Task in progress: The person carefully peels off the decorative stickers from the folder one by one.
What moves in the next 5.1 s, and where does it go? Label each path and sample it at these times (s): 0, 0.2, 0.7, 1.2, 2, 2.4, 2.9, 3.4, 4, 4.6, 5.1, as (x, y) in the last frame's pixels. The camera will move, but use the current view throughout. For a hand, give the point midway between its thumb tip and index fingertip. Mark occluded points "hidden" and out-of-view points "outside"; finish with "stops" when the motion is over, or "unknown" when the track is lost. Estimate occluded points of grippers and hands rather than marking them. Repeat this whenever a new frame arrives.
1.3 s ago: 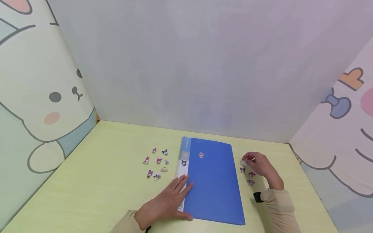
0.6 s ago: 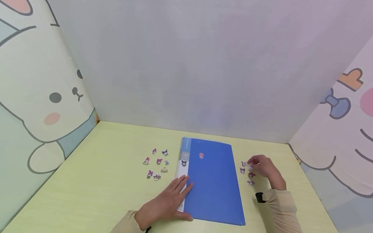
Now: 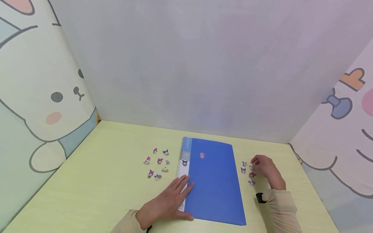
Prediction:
right hand: (255, 167) (254, 165) (241, 159) (231, 158) (219, 160) (215, 159) (210, 160) (206, 159) stops

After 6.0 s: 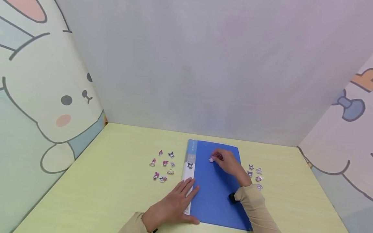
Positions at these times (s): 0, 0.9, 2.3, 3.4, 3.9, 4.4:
pink cartoon sticker: (212, 159) (217, 162) (231, 168) (248, 177) (250, 181) (251, 183)
right hand: (213, 159) (220, 163) (234, 168) (251, 177) (252, 181) (252, 182)

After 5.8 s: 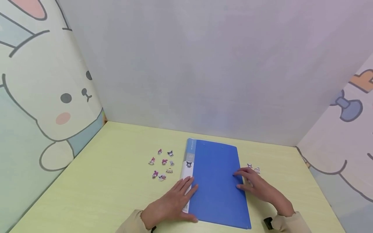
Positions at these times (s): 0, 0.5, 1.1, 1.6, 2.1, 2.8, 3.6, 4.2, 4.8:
left hand: (198, 206) (199, 203) (198, 192) (197, 185) (194, 179) (190, 168) (188, 166) stops
right hand: (237, 184) (234, 188) (233, 191) (233, 191) unknown

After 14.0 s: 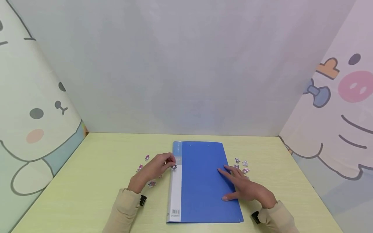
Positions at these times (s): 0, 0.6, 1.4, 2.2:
black-eared cartoon sticker: (174, 167) (168, 171) (162, 186) (154, 190)
left hand: (174, 167) (167, 171) (163, 186) (155, 191)

